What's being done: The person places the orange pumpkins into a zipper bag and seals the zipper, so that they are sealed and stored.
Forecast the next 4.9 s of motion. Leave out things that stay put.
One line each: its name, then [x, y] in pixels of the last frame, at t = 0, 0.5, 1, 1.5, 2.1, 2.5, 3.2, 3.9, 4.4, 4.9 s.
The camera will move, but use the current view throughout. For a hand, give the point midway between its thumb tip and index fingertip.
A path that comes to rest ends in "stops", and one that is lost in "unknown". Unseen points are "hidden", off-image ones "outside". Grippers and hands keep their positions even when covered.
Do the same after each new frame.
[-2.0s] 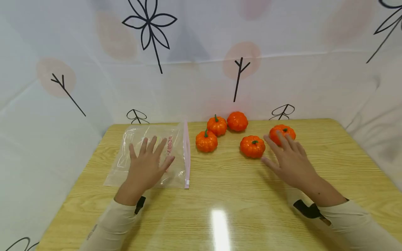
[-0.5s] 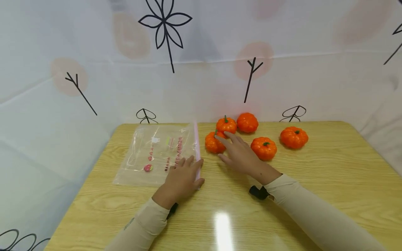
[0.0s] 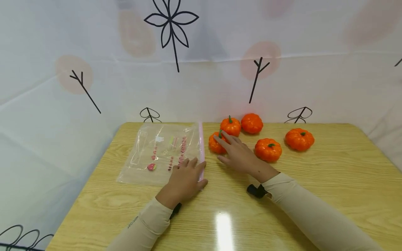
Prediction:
clear zipper bag with pink zip: [166, 153] [166, 153] [166, 153] [166, 153] [168, 153] [169, 152] [170, 152] [173, 154] [176, 157] [178, 159]
small orange pumpkin: [219, 143] [222, 146] [228, 154] [235, 163] [237, 166] [237, 166] [236, 166] [235, 166] [235, 166] [231, 168]
right hand: [222, 147] [225, 149] [234, 158] [241, 169] [242, 171] [240, 166] [242, 166] [241, 165] [240, 166] [235, 166]

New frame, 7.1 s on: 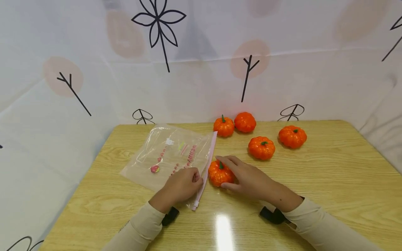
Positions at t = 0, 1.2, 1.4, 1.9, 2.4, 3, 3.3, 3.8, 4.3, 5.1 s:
clear zipper bag with pink zip: [172, 158] [174, 163] [174, 162] [182, 168] [183, 173] [182, 174] stops
small orange pumpkin: [221, 173] [218, 167] [220, 168] [222, 167] [221, 168] [218, 169] [217, 169] [216, 169] [214, 170] [211, 169]
left hand: [204, 183] [210, 183] [210, 181] [218, 182] [224, 187] stops

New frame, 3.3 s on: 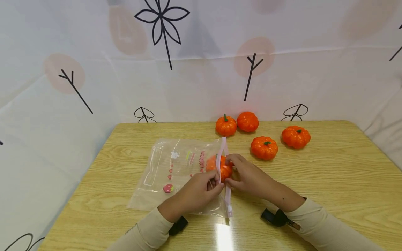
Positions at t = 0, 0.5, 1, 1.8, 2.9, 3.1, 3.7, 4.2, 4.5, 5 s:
small orange pumpkin: [219, 169] [218, 169] [216, 170] [213, 168] [205, 164] stops
right hand: [232, 173] [231, 173] [229, 172] [230, 178] [231, 174] [236, 167] [256, 144] [264, 142] [266, 144] [266, 149]

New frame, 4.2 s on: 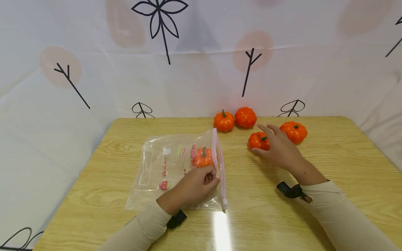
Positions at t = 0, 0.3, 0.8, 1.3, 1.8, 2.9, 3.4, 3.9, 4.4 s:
clear zipper bag with pink zip: [178, 169] [178, 169] [178, 169] [178, 169] [177, 169] [178, 170] [179, 170] [183, 170] [186, 172]
small orange pumpkin: [260, 142] [260, 143] [258, 145] [253, 148] [247, 151] [234, 165] [231, 169] [228, 170] [225, 168]
left hand: [223, 183] [223, 183] [223, 183] [223, 184] [223, 184] [223, 186] [222, 187] [224, 189] [226, 193]
right hand: [262, 138] [263, 140] [263, 144] [258, 148] [252, 153] [237, 165] [233, 169] stops

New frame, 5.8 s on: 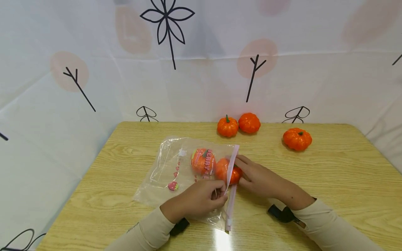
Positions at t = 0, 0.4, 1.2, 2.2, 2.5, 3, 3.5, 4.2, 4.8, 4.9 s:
small orange pumpkin: [228, 172] [227, 171] [226, 169] [213, 162] [210, 161] stops
right hand: [237, 168] [237, 167] [240, 175] [237, 176] [237, 177] [240, 170] [244, 140] [231, 129] stops

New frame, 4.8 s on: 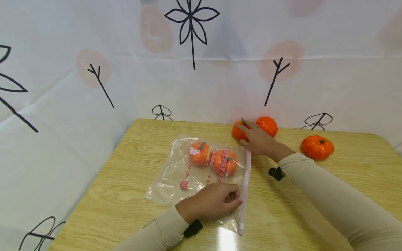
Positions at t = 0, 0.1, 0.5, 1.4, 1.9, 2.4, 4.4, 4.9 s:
small orange pumpkin: [242, 130] [243, 131] [244, 135] [255, 144] [262, 152] [264, 155] [263, 164] [263, 165]
right hand: [245, 133] [245, 133] [251, 134] [261, 147] [268, 154] [271, 160] [267, 170] [267, 174]

